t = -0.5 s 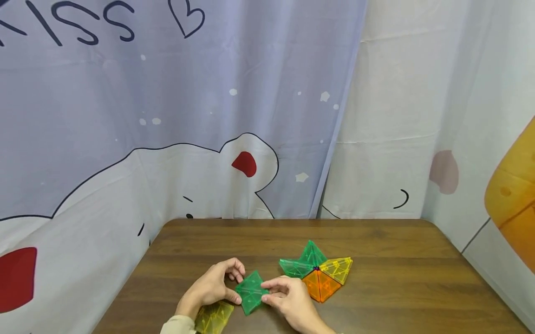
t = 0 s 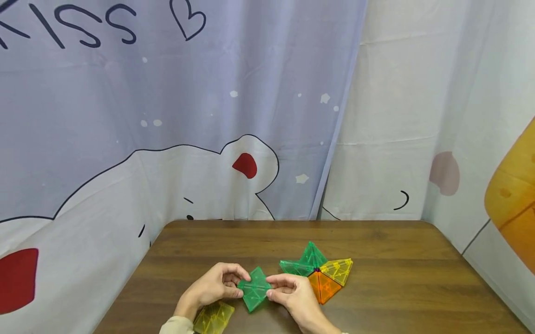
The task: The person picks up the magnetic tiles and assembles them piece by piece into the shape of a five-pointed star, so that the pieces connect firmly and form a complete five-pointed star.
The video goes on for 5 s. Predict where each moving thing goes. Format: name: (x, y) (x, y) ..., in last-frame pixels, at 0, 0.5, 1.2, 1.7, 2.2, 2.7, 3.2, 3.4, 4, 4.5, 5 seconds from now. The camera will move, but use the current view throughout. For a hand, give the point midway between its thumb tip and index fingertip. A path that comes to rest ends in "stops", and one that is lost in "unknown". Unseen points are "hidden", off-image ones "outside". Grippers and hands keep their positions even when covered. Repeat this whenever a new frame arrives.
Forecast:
green magnetic tile pair: (255, 289) (261, 280) (268, 277) (274, 274) (278, 272) (276, 272) (279, 267) (284, 260) stops
partly built magnetic tile star: (317, 272) (317, 272) (317, 272) (306, 271) (298, 267) (298, 268) (301, 264) (303, 261) stops
yellow magnetic tile pair: (214, 318) (214, 318) (214, 318) (214, 318) (214, 318) (214, 318) (214, 318) (214, 318) (214, 318) (214, 316) (238, 304)
left hand: (244, 285) (245, 270) (251, 267) (257, 266) (262, 264) (262, 266) (265, 266) (270, 266) (226, 267) (221, 298) (241, 290)
right hand: (264, 283) (272, 274) (337, 249) (326, 275) (315, 282) (315, 281) (316, 282) (316, 281) (294, 267) (256, 287) (255, 289)

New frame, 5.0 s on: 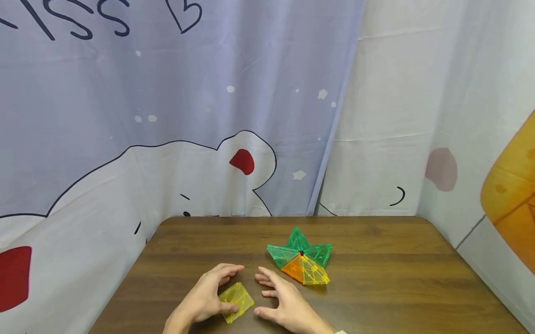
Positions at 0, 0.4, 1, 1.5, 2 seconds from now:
yellow magnetic tile pair: (235, 302) (237, 292) (249, 294) (247, 295) (249, 288)
left hand: (238, 287) (240, 292) (242, 302) (242, 298) (242, 283)

